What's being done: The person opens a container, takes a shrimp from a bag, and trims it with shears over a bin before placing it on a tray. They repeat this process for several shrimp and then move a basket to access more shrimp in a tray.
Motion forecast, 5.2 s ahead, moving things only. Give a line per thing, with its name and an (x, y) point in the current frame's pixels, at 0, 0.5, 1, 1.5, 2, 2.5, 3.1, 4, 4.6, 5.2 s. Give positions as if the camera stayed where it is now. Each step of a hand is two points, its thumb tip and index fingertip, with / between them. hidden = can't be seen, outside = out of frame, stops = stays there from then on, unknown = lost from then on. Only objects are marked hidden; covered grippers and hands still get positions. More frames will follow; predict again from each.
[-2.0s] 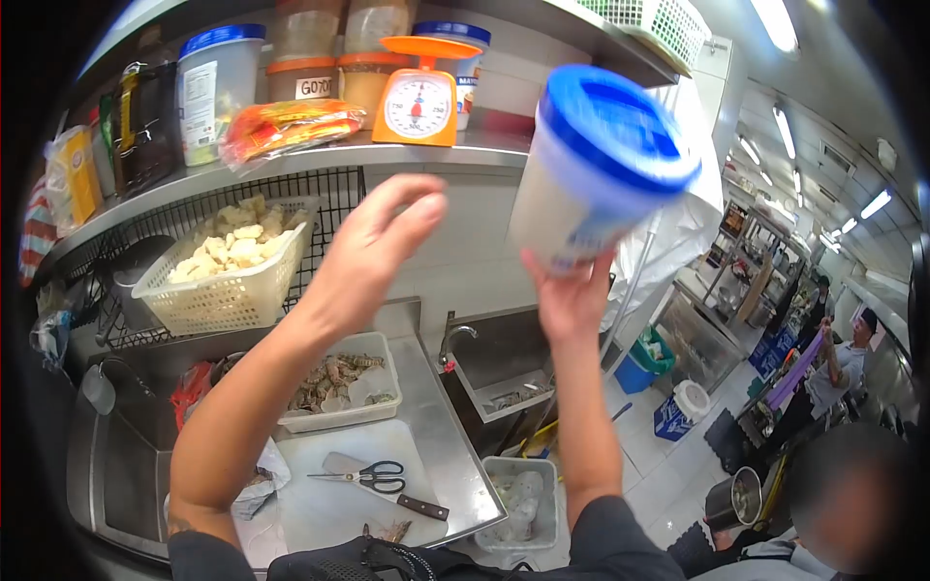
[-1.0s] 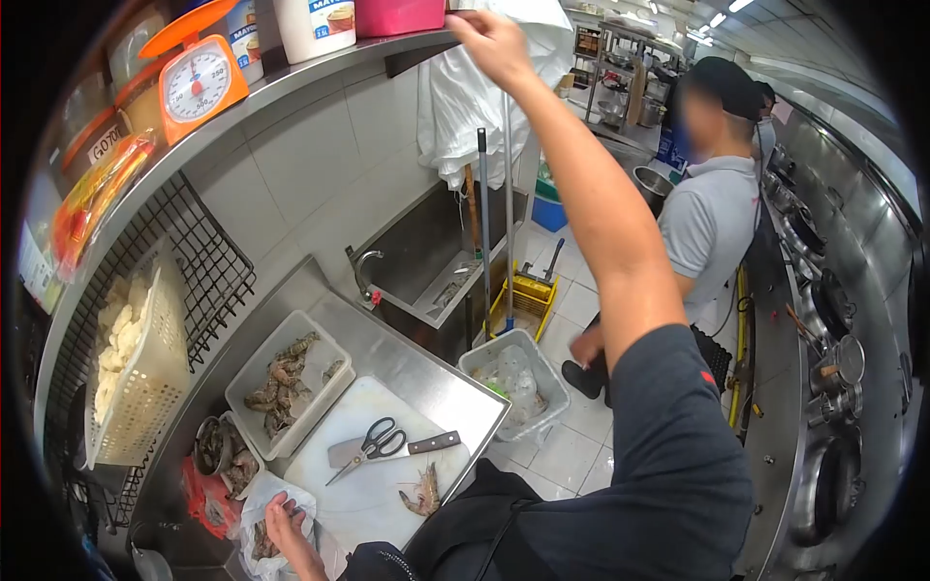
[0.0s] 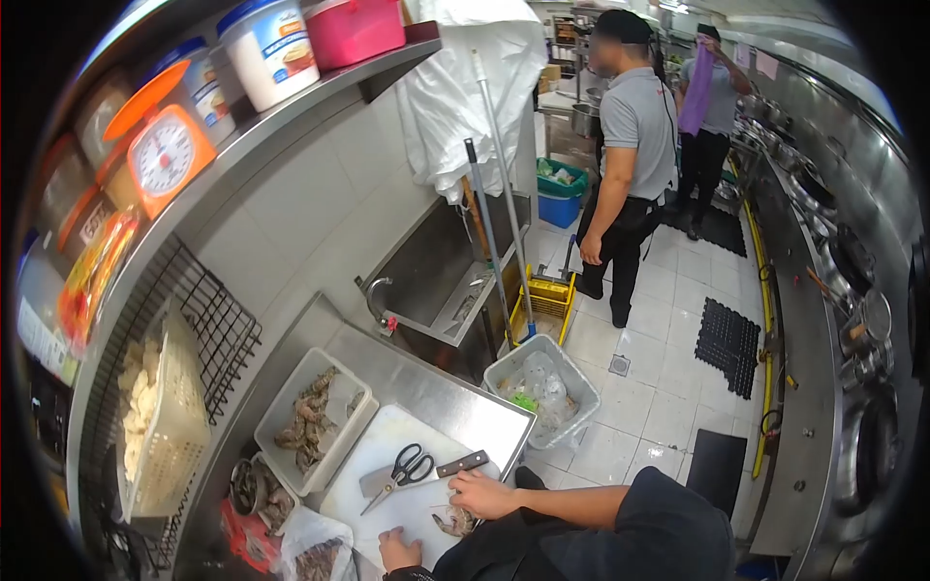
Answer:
black-handled kitchen shears: (392, 484) (392, 484) (392, 484) (392, 484) (392, 484) (391, 482) (598, 404) (647, 354) (607, 349) (586, 372)
raw whole shrimp: (458, 523) (458, 523) (444, 513) (415, 508) (244, 575) (297, 549) (521, 365) (586, 290) (579, 305) (566, 335)
left hand: (419, 543)/(400, 530) (462, 539)/(454, 525) (449, 534)/(437, 525) (412, 508)/(404, 502) outside/(247, 575) (299, 549)/(298, 546) (495, 377)/(496, 359) (562, 288)/(557, 280) (567, 311)/(562, 302) (559, 349)/(558, 337)
right hand: (463, 509)/(458, 503) (445, 496)/(439, 488) (462, 487)/(455, 477) (449, 485)/(443, 475) (443, 472)/(435, 469) (410, 471)/(396, 465) (594, 428)/(588, 401) (658, 371)/(635, 365) (645, 358)/(592, 357) (592, 379)/(579, 381)

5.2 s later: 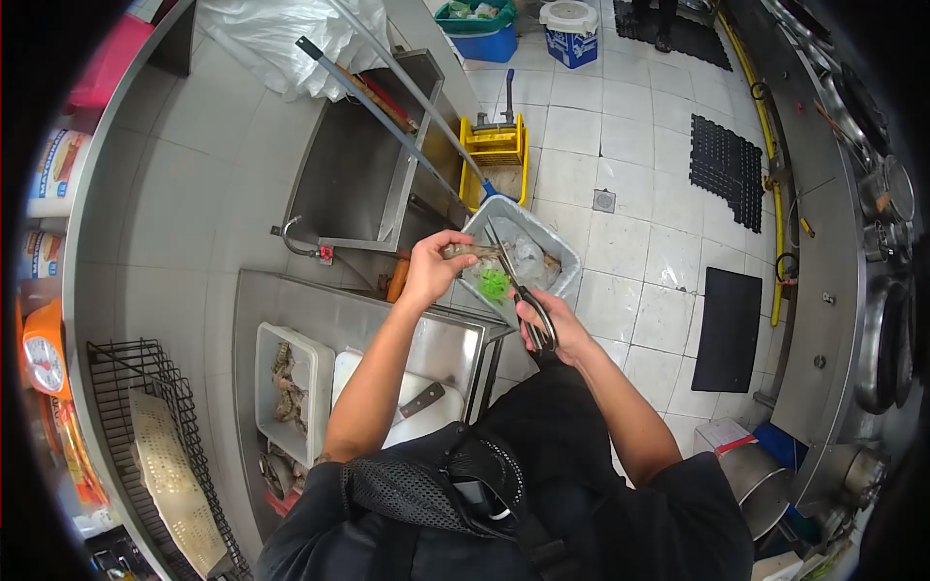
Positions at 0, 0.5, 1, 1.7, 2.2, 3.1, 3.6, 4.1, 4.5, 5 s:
black-handled kitchen shears: (516, 283) (519, 307) (504, 300) (521, 304) (415, 338) (377, 436) (392, 420) (398, 416) (405, 399) (426, 378)
raw whole shrimp: (465, 251) (430, 255) (441, 257) (382, 329) (283, 424) hidden hidden hidden hidden hidden
raw whole shrimp: hidden hidden hidden hidden hidden hidden hidden (328, 544) (385, 466) (389, 458)
left hand: (473, 259)/(469, 243) (419, 251)/(424, 242) (434, 249)/(441, 237) (371, 334)/(368, 327) (294, 429)/(295, 417) (341, 547)/(344, 547) (359, 526)/(358, 528) (322, 541)/(326, 542) (346, 448)/(338, 442) (416, 457)/(400, 448)
right hand: (518, 302)/(510, 296) (517, 341)/(532, 297) (505, 334)/(516, 291) (512, 312)/(513, 323) (404, 372)/(410, 367) (369, 474)/(377, 464) (383, 458)/(389, 449) (387, 455)/(395, 443) (393, 441)/(398, 429) (411, 420)/(416, 408)

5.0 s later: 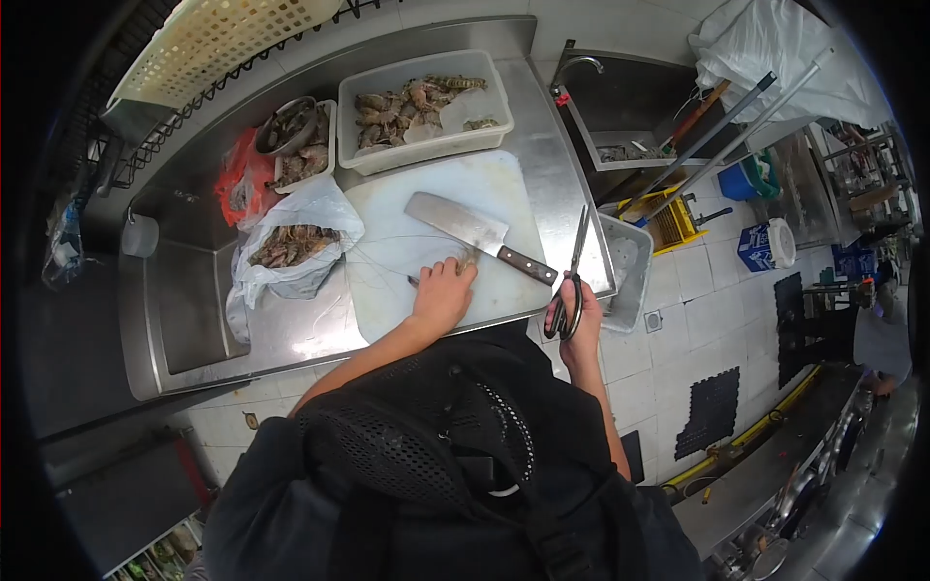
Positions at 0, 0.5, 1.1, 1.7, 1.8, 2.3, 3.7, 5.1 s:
black-handled kitchen shears: (574, 267) (579, 261) (707, 333) (705, 330) (696, 318) (686, 312) (664, 273) (615, 271)
raw whole shrimp: (461, 266) (442, 238) (769, 252) (726, 291) (721, 282) (693, 275) (630, 195) (415, 108)
left hand: (469, 293)/(470, 270) (449, 226)/(451, 220) (754, 262)/(760, 247) (714, 295)/(717, 289) (708, 289)/(710, 282) (679, 279)/(686, 275) (624, 174)/(632, 180) (392, 97)/(399, 90)
right hand: (565, 281)/(561, 277) (574, 274)/(564, 271) (712, 376)/(689, 325) (713, 353)/(690, 323) (699, 335)/(675, 315) (696, 326)/(667, 308) (644, 296)/(679, 276) (625, 281)/(605, 280)

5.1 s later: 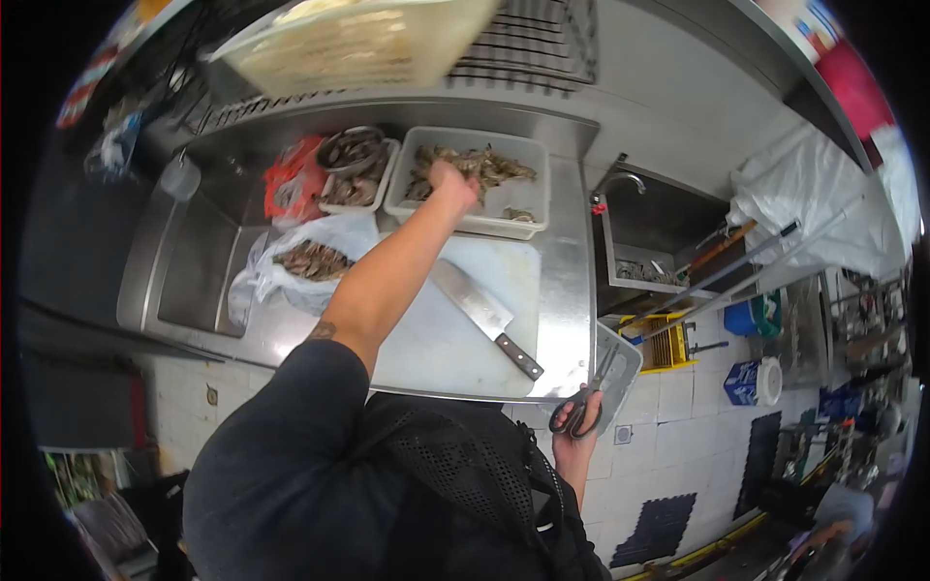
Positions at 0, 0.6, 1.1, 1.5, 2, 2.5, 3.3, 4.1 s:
black-handled kitchen shears: (594, 383) (471, 338) (478, 354) (508, 358) (531, 349) (537, 360) (573, 388) (682, 458)
raw whole shrimp: hidden hidden hidden (346, 267) (342, 272) (431, 327) (500, 278) (702, 403)
left hand: (451, 165)/(459, 161) (304, 277)/(302, 274) (313, 281)/(318, 276) (339, 281)/(345, 265) (334, 270)/(330, 260) (430, 327)/(427, 329) (505, 268)/(514, 270) (706, 407)/(705, 403)
right hand: (601, 394)/(584, 389) (468, 352)/(464, 350) (473, 368)/(471, 366) (505, 369)/(500, 364) (527, 359)/(520, 357) (531, 368)/(524, 366) (565, 402)/(560, 389) (681, 493)/(673, 446)

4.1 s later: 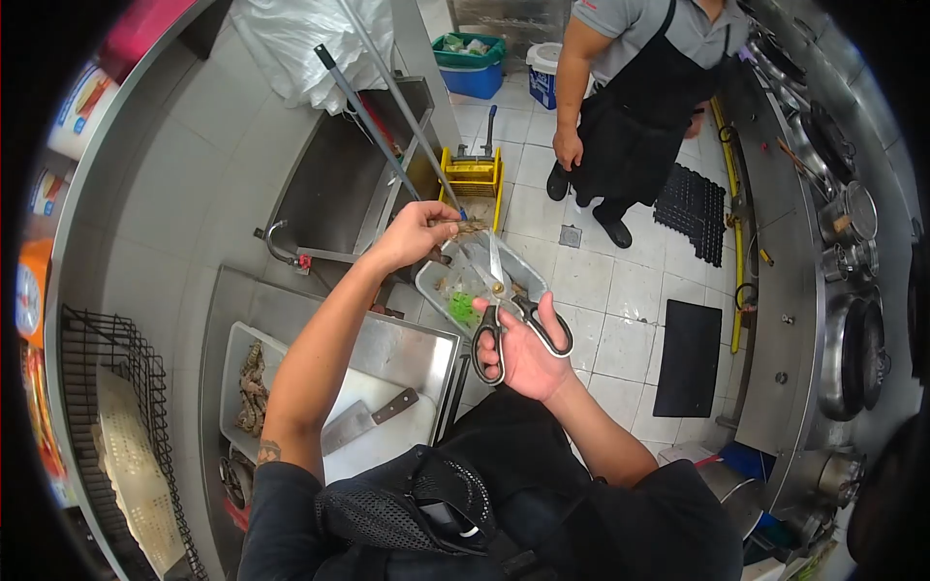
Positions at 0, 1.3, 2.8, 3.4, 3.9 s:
black-handled kitchen shears: (498, 289) (484, 300) (462, 306) (470, 300) (407, 352)
raw whole shrimp: (456, 229) (409, 260) (405, 268) (358, 331) (240, 381)
left hand: (457, 229)/(458, 224) (401, 245)/(411, 246) (398, 260)/(406, 258) (349, 332)/(348, 323) (240, 397)/(239, 389)
right hand: (554, 291)/(477, 303) (484, 339)/(500, 291) (464, 342)/(477, 305) (474, 312)/(471, 318) (415, 341)/(420, 361)

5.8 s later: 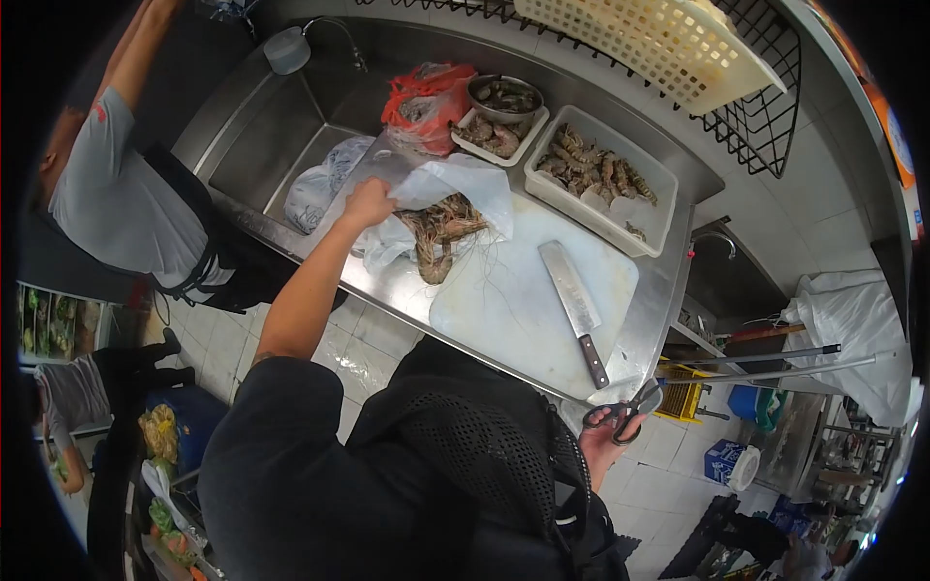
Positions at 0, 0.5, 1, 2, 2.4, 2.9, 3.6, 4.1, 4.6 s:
black-handled kitchen shears: (635, 402) (630, 382) (634, 388) (661, 420) (672, 454) (682, 493) (674, 470) (663, 466) (682, 466)
white plastic bag of shrimp: (439, 215) (413, 207) (430, 212) (439, 214) hidden hidden hidden hidden hidden
raw whole shrimp: hidden hidden hidden (451, 224) (735, 333) (712, 450) (698, 441) (697, 409) (705, 422)
left hand: (399, 205)/(390, 191) (341, 169)/(352, 168) (404, 212)/(398, 198) (457, 245)/(455, 234) (730, 340)/(740, 327) (712, 447)/(716, 446) (696, 440)/(700, 440) (703, 410)/(702, 407) (711, 423)/(707, 421)
right hand: (646, 415)/(627, 404) (647, 394)/(625, 385) (647, 402)/(626, 391) (666, 432)/(651, 420) (667, 477)/(664, 447) (671, 523)/(671, 482) (669, 480)/(663, 463) (652, 467)/(654, 463) (662, 469)/(684, 473)

